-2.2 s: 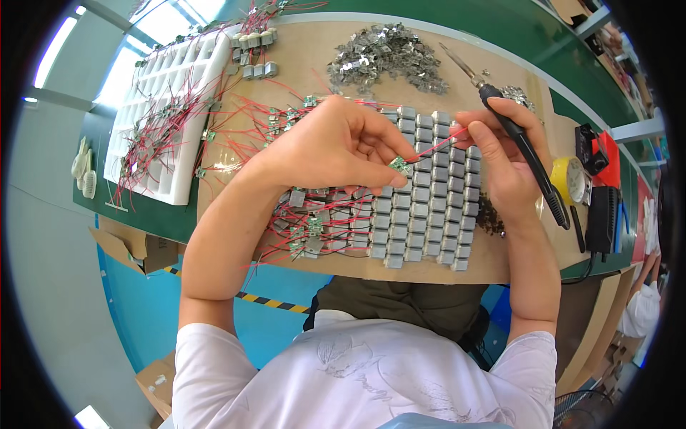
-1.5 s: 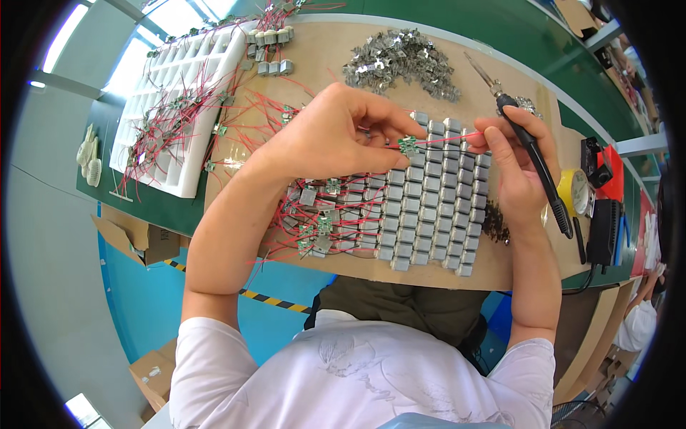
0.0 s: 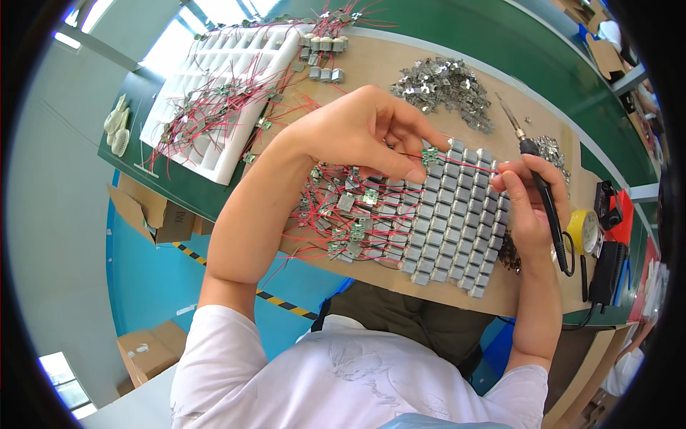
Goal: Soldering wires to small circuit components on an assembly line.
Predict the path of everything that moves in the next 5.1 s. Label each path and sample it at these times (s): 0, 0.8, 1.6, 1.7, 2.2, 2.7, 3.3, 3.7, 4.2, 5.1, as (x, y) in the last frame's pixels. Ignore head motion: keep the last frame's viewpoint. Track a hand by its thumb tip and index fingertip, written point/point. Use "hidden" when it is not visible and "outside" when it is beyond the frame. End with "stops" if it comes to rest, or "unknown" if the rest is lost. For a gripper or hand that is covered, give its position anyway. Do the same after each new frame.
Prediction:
black soldering iron: (535, 163) (535, 165) (535, 167) (533, 167) (531, 171) (532, 172) (541, 167) (559, 190) (571, 245) (580, 313)
small green circuit board with wires: (431, 157) (429, 162) (429, 159) (428, 156) (429, 151) (437, 142) (458, 128) (482, 142) (446, 211) (530, 273)
left hand: (412, 182)/(439, 149) (436, 118)/(442, 157) (425, 181)/(444, 158) (428, 175)/(441, 156) (434, 170)/(443, 159) (435, 162)/(442, 149) (452, 149)/(455, 135) (473, 173)/(475, 149) (434, 226)/(435, 220) (506, 268)/(529, 275)
right hand: (508, 180)/(523, 154) (511, 182)/(525, 157) (507, 182)/(523, 158) (507, 182)/(522, 158) (502, 183)/(517, 164) (505, 185)/(518, 167) (520, 173)/(529, 157) (541, 193)/(552, 176) (534, 242)/(553, 235) (554, 311)/(575, 308)

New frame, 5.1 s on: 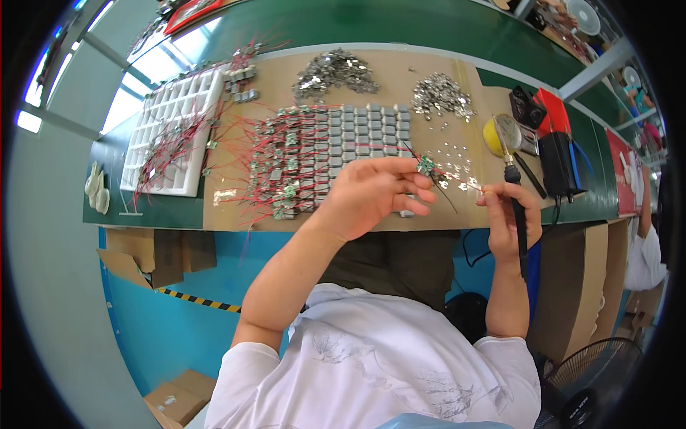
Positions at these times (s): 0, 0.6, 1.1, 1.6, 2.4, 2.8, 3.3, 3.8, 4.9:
black soldering iron: (514, 189) (506, 247) (507, 243) (521, 246) (511, 241) (509, 240) (512, 247) (500, 211) (524, 217)
small green circuit board with wires: (427, 166) (484, 190) (492, 198) (485, 198) (486, 197) (485, 197) (483, 199) (484, 199) (490, 204)
left hand: (384, 161)/(421, 165) (479, 198)/(477, 205) (485, 210)/(478, 210) (475, 207)/(465, 212) (472, 207)/(465, 215) (473, 207)/(465, 214) (470, 209)/(461, 214) (471, 210)/(462, 214) (471, 223)/(477, 217)
right hand: (487, 199)/(504, 185) (483, 250)/(500, 245) (490, 245)/(501, 238) (518, 246)/(522, 232) (506, 238)/(511, 228) (505, 236)/(509, 227) (511, 244)/(514, 235) (487, 213)/(496, 201) (523, 228)/(525, 209)

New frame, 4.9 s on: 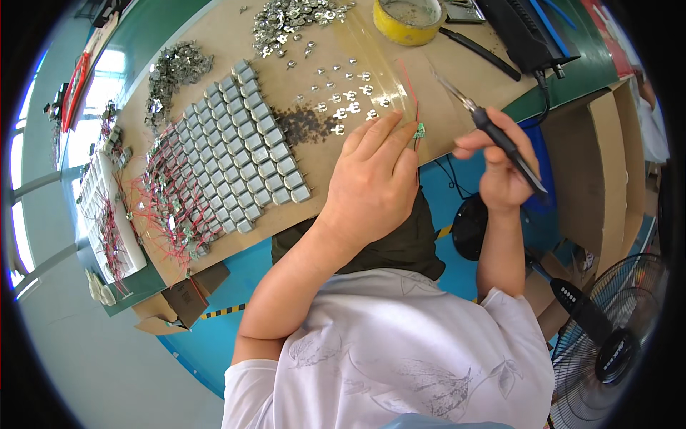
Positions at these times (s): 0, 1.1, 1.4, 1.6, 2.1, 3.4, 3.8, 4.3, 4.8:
black soldering iron: (491, 130) (499, 157) (498, 158) (513, 164) (495, 101) (463, 97) (480, 119) (493, 108) (495, 108)
left hand: (408, 161)/(411, 153) (409, 166)/(412, 153) (408, 171)/(411, 160) (414, 181)/(411, 164) (421, 177)/(410, 160) (284, 214)/(273, 221) (152, 283)/(157, 284) (117, 303)/(123, 300) (89, 289)/(94, 286)
right hand: (492, 151)/(488, 113) (502, 144)/(488, 141) (499, 146)/(489, 147) (521, 147)/(510, 151) (488, 97)/(484, 77) (443, 98)/(440, 82) (465, 95)/(458, 73) (477, 84)/(472, 62) (475, 88)/(475, 67)

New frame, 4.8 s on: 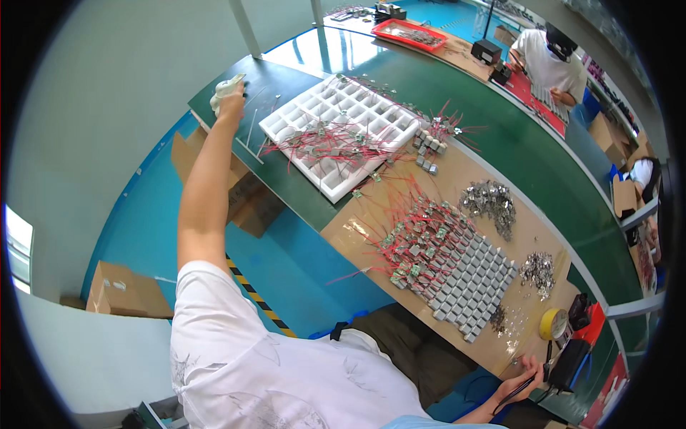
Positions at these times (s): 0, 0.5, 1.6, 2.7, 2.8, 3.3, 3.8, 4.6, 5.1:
black soldering iron: (527, 382) (533, 376) (534, 379) (528, 382) (530, 381) (528, 381) (549, 379) (561, 358) (551, 363)
left hand: (240, 87)/(243, 94) (247, 195)/(251, 190) (504, 367)/(503, 366) (228, 167)/(230, 169) (222, 149)/(225, 153) (244, 93)/(236, 103) (252, 169)/(250, 164) (355, 186)/(356, 181) (348, 195)/(352, 189)
right hand: (532, 368)/(540, 361) (530, 371)/(536, 365) (530, 374)/(536, 369) (534, 372)/(539, 365) (534, 371)/(541, 363) (537, 366)/(543, 359) (550, 370)/(559, 362) (564, 348)/(571, 336) (551, 357)/(559, 346)

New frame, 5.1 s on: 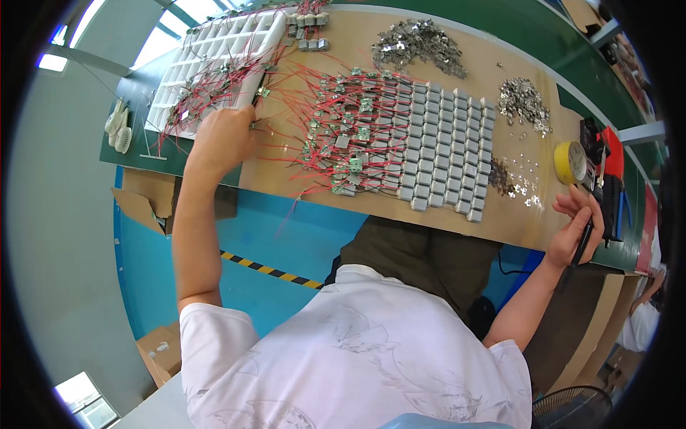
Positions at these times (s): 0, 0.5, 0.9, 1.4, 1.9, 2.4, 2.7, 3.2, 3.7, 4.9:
black soldering iron: (591, 219) (586, 209) (546, 183) (479, 163) (490, 165) (495, 170) (481, 194) (484, 204) (475, 203) (507, 85)
small green circuit board with wires: (252, 125) (297, 136) (359, 154) (426, 198) (425, 195) (421, 192) (413, 198) (406, 222) hidden hidden
left hand: (246, 130)/(247, 122) (220, 107)/(213, 112) (349, 149)/(345, 148) (417, 189)/(413, 194) (411, 186)/(411, 192) (408, 183)/(409, 188) (403, 191)/(400, 194) (352, 210)/(333, 176) (420, 228)/(429, 211) (417, 94)/(414, 89)
right hand: (588, 212)/(591, 193) (581, 209)/(584, 189) (524, 206)/(543, 167) (439, 201)/(462, 157) (450, 196)/(479, 149) (454, 204)/(483, 159) (441, 210)/(460, 190) (453, 218)/(468, 202) (441, 224)/(455, 205) (509, 73)/(494, 71)

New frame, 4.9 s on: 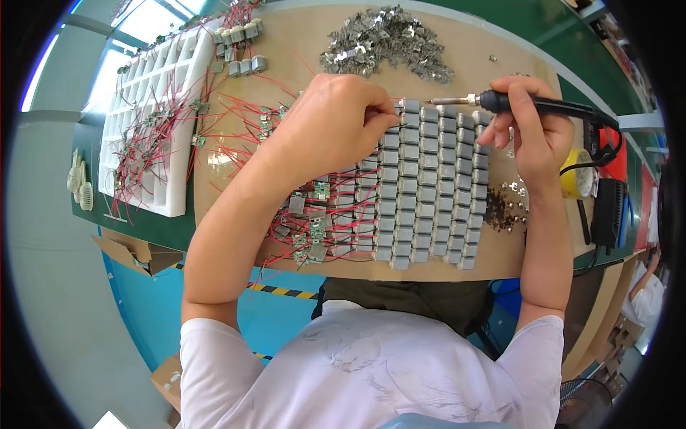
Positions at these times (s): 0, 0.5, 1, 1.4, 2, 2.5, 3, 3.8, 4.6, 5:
black soldering iron: (514, 103) (495, 113) (489, 115) (489, 115) (489, 116) (495, 116) (498, 122) (501, 124) (490, 116) (438, 106)
left hand: (387, 118)/(383, 110) (388, 116)/(380, 110) (386, 115)/(380, 110) (386, 114)/(380, 109) (386, 115)/(381, 109) (387, 114)/(379, 109) (386, 114)/(379, 107) (392, 120)/(384, 104) (379, 119)/(384, 109) (373, 107)/(380, 92)
right hand: (519, 87)/(496, 81) (493, 102)/(480, 93) (487, 105)/(474, 96) (487, 105)/(474, 98) (487, 107)/(475, 98) (495, 108)/(481, 97) (497, 111)/(485, 101) (501, 112)/(489, 103) (489, 116)/(480, 96) (421, 132)/(420, 111)

